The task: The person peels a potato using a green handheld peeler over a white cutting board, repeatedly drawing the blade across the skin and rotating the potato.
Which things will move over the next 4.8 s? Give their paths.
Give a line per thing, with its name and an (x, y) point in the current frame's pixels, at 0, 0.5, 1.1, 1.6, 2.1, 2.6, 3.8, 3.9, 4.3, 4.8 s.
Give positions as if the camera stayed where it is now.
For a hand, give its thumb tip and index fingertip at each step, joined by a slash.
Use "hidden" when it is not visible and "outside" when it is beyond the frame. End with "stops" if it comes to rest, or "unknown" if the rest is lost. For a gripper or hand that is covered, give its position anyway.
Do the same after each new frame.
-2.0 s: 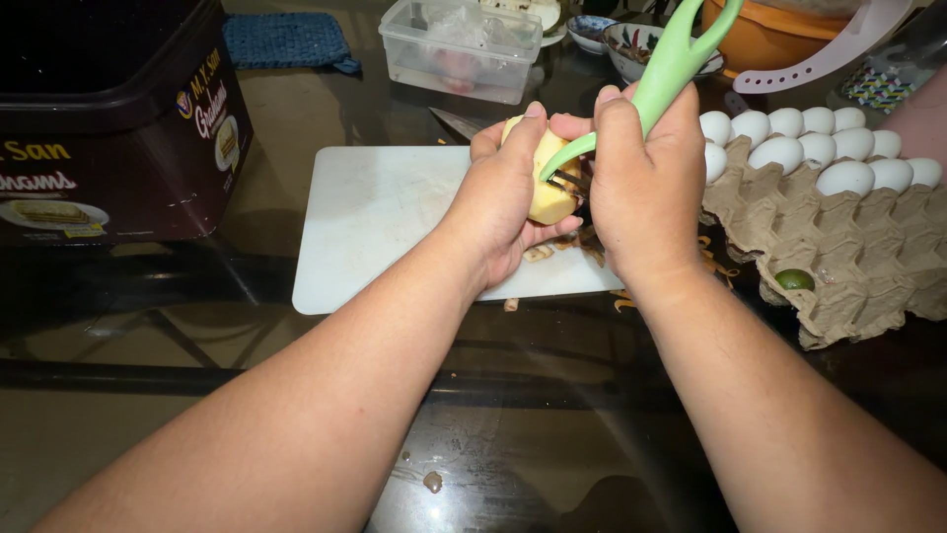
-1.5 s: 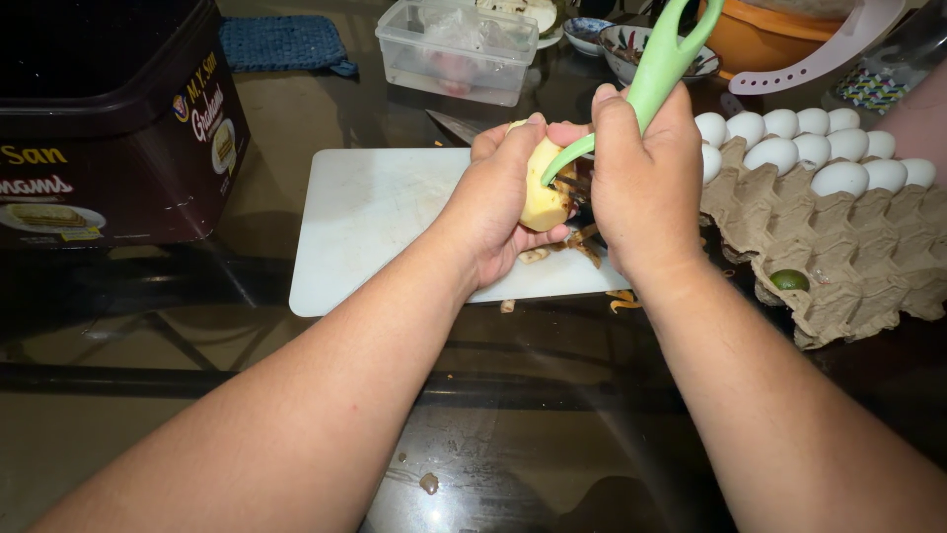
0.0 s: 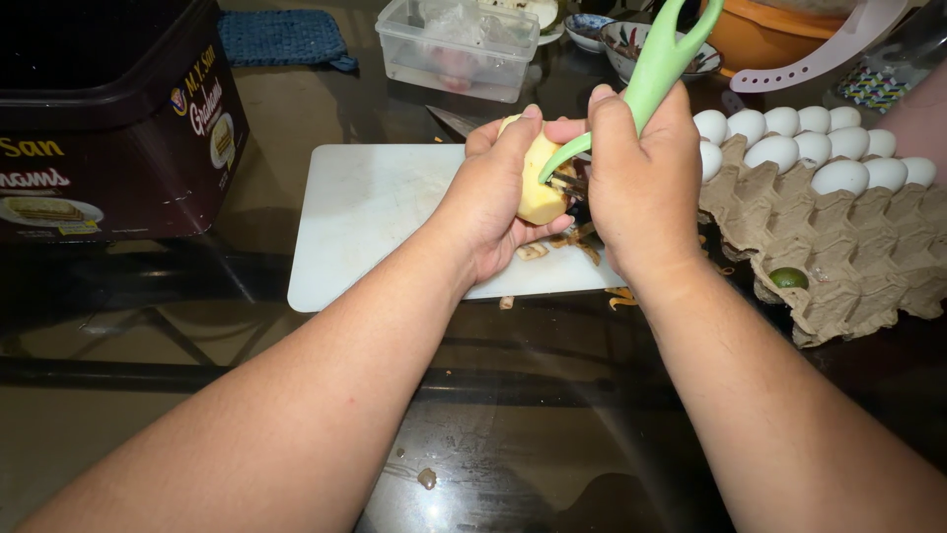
green handheld peeler: (645, 89) (661, 82) (652, 84) (648, 81) (659, 84) (681, 76) (654, 83) (654, 82) (693, 80) (664, 80)
right hand: (602, 92)/(607, 90) (620, 84)/(616, 88) (604, 87)/(609, 85) (604, 81)/(604, 89) (614, 80)/(618, 83) (637, 79)/(634, 83) (602, 86)/(609, 92) (605, 84)/(611, 93) (651, 66)/(651, 69) (617, 79)/(624, 80)

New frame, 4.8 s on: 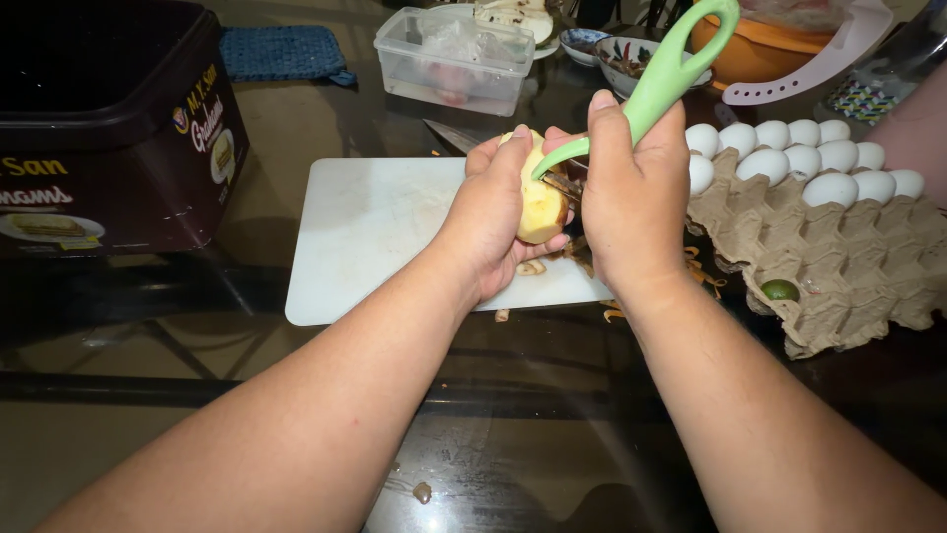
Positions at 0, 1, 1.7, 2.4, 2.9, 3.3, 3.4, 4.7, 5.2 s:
green handheld peeler: (650, 99) (652, 96) (633, 98) (639, 98) (661, 90) (688, 87) (692, 89) (636, 104) (708, 102)
left hand: (523, 129)/(525, 142) (526, 129)/(526, 137) (519, 113)/(537, 149) (530, 125)/(541, 156) (537, 129)/(553, 161) (547, 132)/(564, 162) (549, 132)/(574, 165) (523, 126)/(554, 158) (516, 127)/(558, 164)
right hand: (604, 99)/(611, 99) (607, 92)/(609, 102) (596, 100)/(589, 97) (603, 95)/(589, 105) (628, 81)/(610, 85) (658, 71)/(635, 93) (667, 69)/(642, 91) (588, 107)/(600, 103) (671, 82)/(671, 89)

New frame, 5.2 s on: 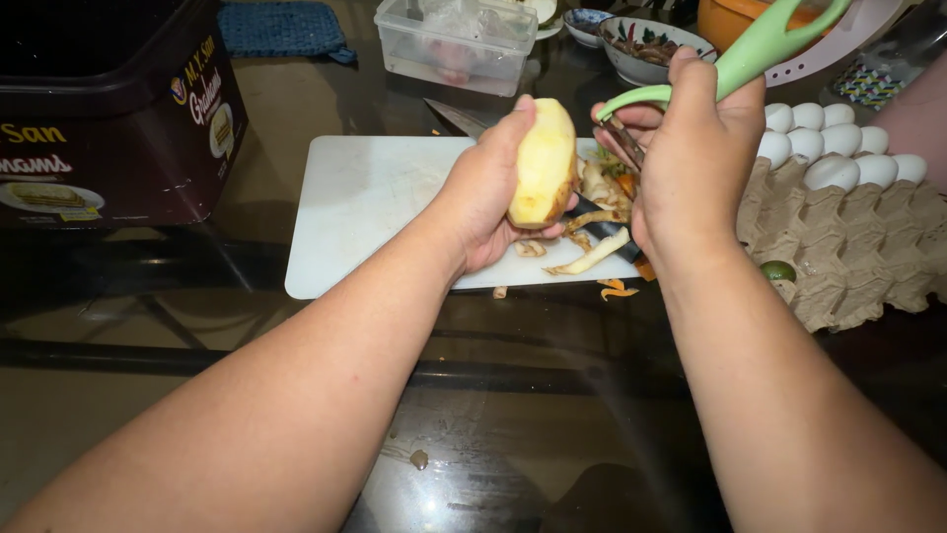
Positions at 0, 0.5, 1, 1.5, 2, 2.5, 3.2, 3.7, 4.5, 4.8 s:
peeled yellow potato: (543, 164) (516, 142) (516, 146) (514, 142) (535, 156) (543, 162) (545, 165) (547, 166) (555, 166) (562, 170)
green handheld peeler: (727, 74) (613, 84) (655, 105) (717, 72) (656, 84) (638, 87) (644, 82) (647, 82) (676, 71) (688, 73)
left hand: (526, 98)/(567, 138) (470, 96)/(520, 104) (481, 78)/(533, 113) (466, 81)/(542, 104) (498, 86)/(560, 117) (506, 89)/(567, 117) (522, 93)/(542, 110) (529, 93)/(544, 109) (538, 94)/(554, 102) (551, 106)/(562, 106)
right hand: (689, 51)/(688, 60) (542, 135)/(576, 106) (609, 151)/(625, 142) (685, 61)/(668, 99) (603, 91)/(618, 69) (592, 104)/(594, 91) (599, 94)/(602, 87) (605, 89)/(605, 83) (621, 81)/(625, 77) (635, 79)/(639, 79)

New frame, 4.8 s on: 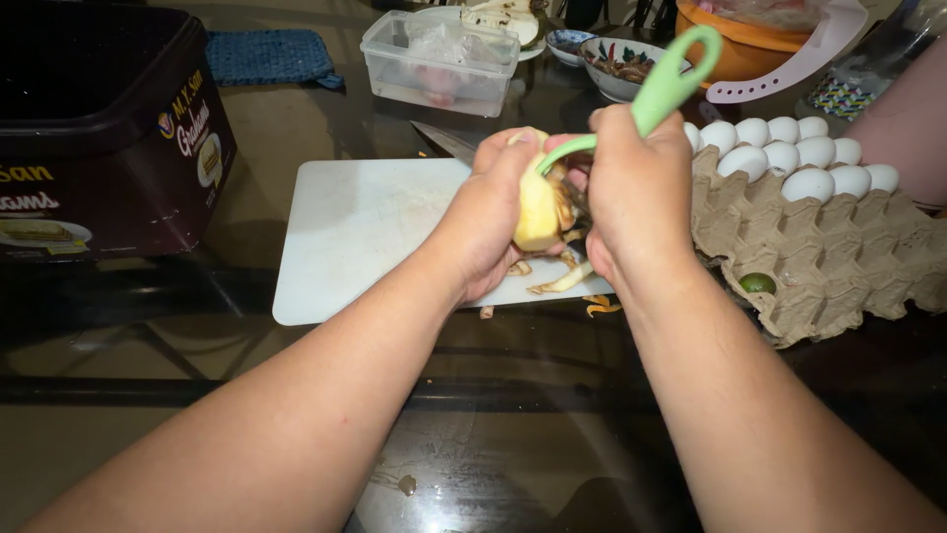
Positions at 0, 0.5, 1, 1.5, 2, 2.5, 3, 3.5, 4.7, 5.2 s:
peeled yellow potato: (540, 195) (532, 194) (533, 189) (537, 199) (549, 210) (516, 174) (496, 173) (533, 195) (520, 186) (524, 190)
green handheld peeler: (653, 104) (632, 104) (644, 100) (668, 99) (701, 113) (614, 111) (645, 152) (694, 87) (634, 111) (612, 120)
left hand: (526, 136)/(538, 134) (522, 119)/(554, 154) (519, 118)/(548, 142) (532, 132)/(556, 153) (551, 143)/(575, 168) (483, 114)/(527, 135) (473, 105)/(508, 128) (523, 127)/(553, 152) (490, 124)/(544, 151) (492, 128)/(543, 149)
right hand: (603, 110)/(608, 109) (586, 108)/(590, 111) (602, 101)/(604, 98) (626, 91)/(618, 90) (668, 100)/(656, 114) (563, 135)/(572, 136) (593, 192)/(621, 197) (658, 68)/(641, 91) (581, 112)/(606, 111) (566, 128)/(579, 118)

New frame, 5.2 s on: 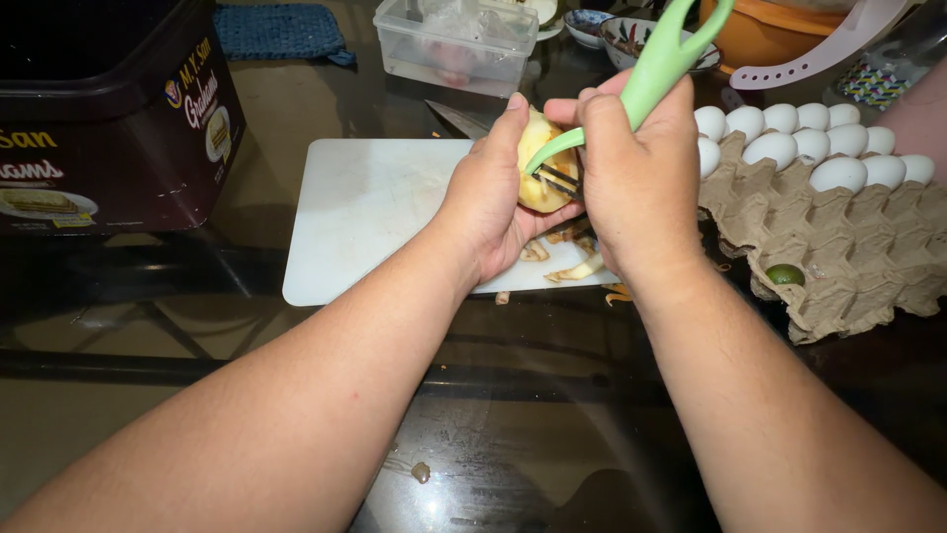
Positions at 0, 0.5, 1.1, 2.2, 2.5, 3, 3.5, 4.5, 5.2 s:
peeled yellow potato: (545, 163) (544, 161) (545, 165) (550, 163) (549, 164) (555, 172) stops
green handheld peeler: (645, 86) (652, 85) (661, 85) (708, 75) (666, 83) (641, 94) (657, 91) (690, 85) (680, 79)
left hand: (514, 94)/(566, 119) (522, 93)/(568, 124) (527, 99)/(567, 125) (527, 97)/(570, 123) (512, 95)/(559, 123) (527, 105)/(542, 123) (529, 108)/(547, 123) (544, 110)/(565, 120) (551, 117)/(590, 140)
right hand: (595, 94)/(609, 84) (608, 91)/(617, 80) (616, 89)/(624, 82) (670, 64)/(680, 68) (621, 86)/(627, 77) (602, 104)/(606, 93) (621, 91)/(621, 88) (648, 86)/(650, 79) (643, 88)/(647, 80)

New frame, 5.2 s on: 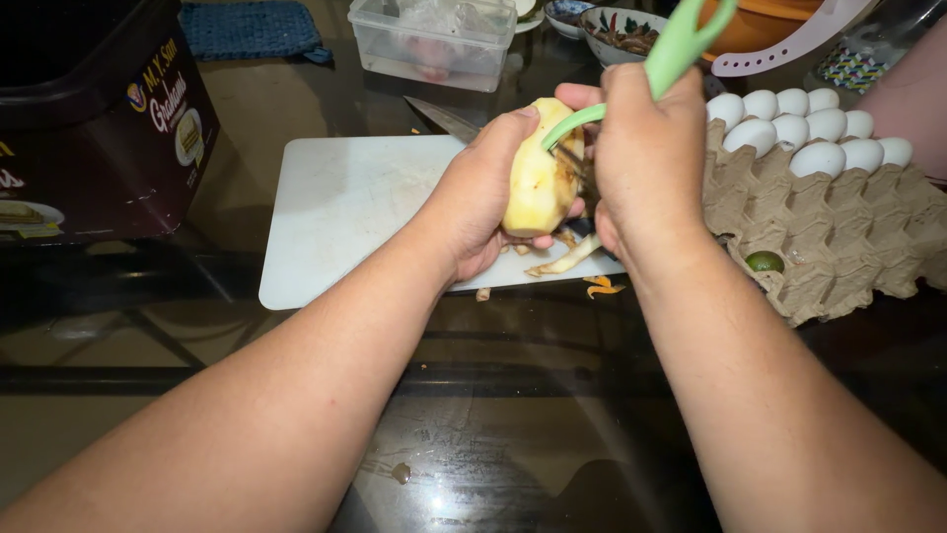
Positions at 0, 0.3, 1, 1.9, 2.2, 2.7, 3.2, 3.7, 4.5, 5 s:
peeled yellow potato: (542, 170) (549, 178) (532, 162) (537, 168) (537, 166) (524, 158) (527, 158) (527, 161) stops
green handheld peeler: (658, 68) (693, 70) (655, 64) (622, 82) (686, 70) (643, 74) (682, 71) (635, 79) (644, 77) (657, 75)
left hand: (529, 110)/(571, 132) (542, 117)/(582, 135) (509, 100)/(553, 129) (516, 107)/(530, 116) (518, 109)/(541, 119) (498, 86)/(554, 123) (497, 96)/(551, 129) (499, 98)/(554, 122) (510, 104)/(563, 130) (514, 105)/(566, 136)
right hand: (621, 79)/(626, 70) (650, 70)/(650, 64) (608, 70)/(615, 60) (586, 84)/(596, 73) (641, 63)/(658, 57) (601, 73)/(609, 70) (641, 64)/(650, 63) (594, 79)/(604, 73) (600, 72)/(612, 68) (614, 68)/(628, 69)

